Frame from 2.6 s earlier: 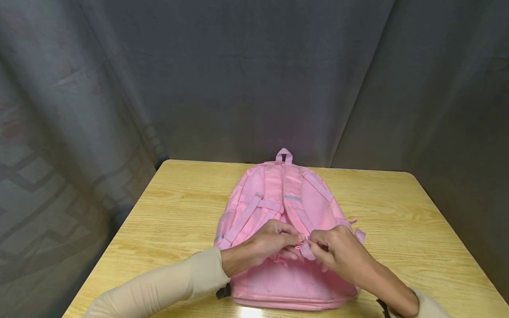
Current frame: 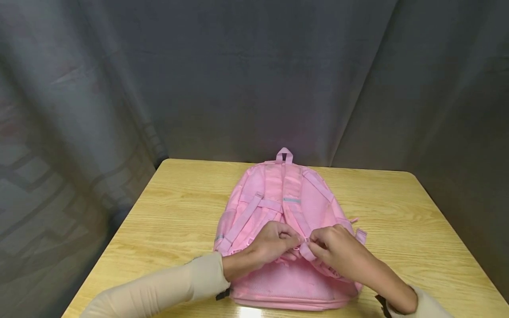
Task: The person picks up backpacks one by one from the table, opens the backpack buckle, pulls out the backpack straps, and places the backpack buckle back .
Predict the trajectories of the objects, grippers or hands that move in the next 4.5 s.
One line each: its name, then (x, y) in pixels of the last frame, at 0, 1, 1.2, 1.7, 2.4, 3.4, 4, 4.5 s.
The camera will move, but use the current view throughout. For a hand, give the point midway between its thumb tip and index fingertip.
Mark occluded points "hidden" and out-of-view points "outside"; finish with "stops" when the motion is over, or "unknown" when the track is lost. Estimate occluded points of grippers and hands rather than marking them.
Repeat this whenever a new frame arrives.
right hand: (316, 252) (314, 247) (315, 246) (320, 240) (308, 250) (311, 248) (314, 248) (318, 248)

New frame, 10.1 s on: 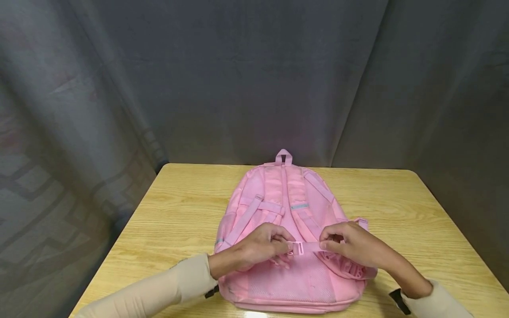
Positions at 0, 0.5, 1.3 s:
pink backpack chest strap with buckle: (308, 247) (301, 236) (293, 241)
left hand: (298, 250) (292, 240) (283, 246)
right hand: (327, 250) (321, 244) (309, 250)

